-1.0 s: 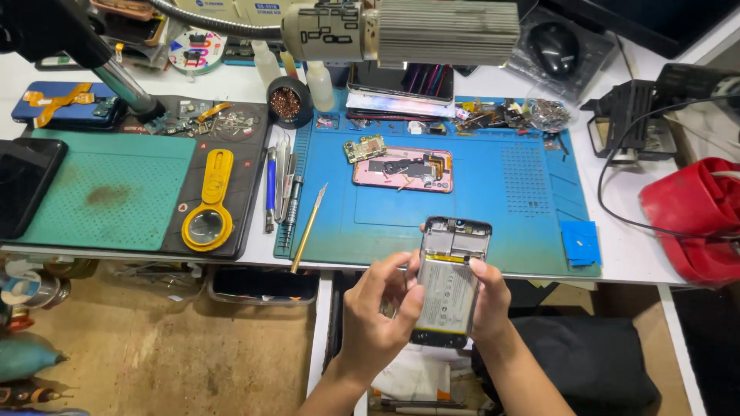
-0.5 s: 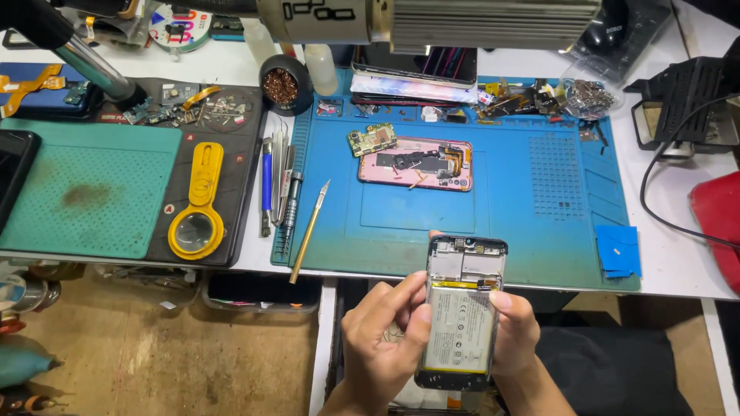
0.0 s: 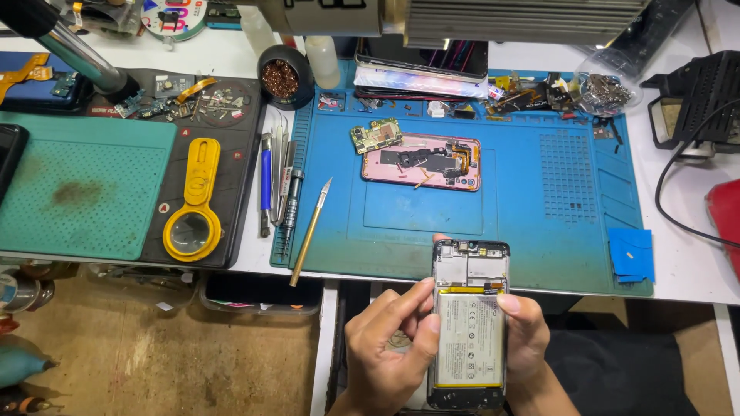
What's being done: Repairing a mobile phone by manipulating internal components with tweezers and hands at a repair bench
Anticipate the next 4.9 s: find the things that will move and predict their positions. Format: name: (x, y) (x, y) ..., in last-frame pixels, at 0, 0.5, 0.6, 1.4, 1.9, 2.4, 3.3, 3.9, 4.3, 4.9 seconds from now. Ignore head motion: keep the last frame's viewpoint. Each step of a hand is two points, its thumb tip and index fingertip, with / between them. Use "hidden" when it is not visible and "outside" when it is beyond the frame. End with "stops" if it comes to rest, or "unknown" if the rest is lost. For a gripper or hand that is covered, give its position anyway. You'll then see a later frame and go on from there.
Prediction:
opened black smartphone with exposed battery: (468, 325) (471, 316) (471, 315) (463, 313) (455, 311) (453, 304) (471, 306) (478, 315) (471, 311) (468, 309)
gold-handled craft knife: (310, 233) (310, 233) (310, 233) (310, 233) (310, 233) (310, 233) (299, 224) (302, 221) (340, 237) (320, 274)
left hand: (433, 317)/(426, 280) (432, 316)/(428, 278) (432, 315)/(429, 278) (432, 310)/(431, 277) (423, 299)/(423, 267) (413, 290)/(419, 263) (303, 245)/(296, 234) (294, 240)/(287, 240) (328, 261)/(343, 239) (328, 296)/(327, 254)
right hand: (502, 298)/(434, 281) (480, 300)/(446, 262) (477, 296)/(447, 262) (467, 283)/(438, 261) (457, 279)/(430, 251) (453, 273)/(431, 246) (475, 278)/(446, 264) (479, 285)/(451, 269) (473, 282)/(450, 266) (470, 282)/(443, 270)

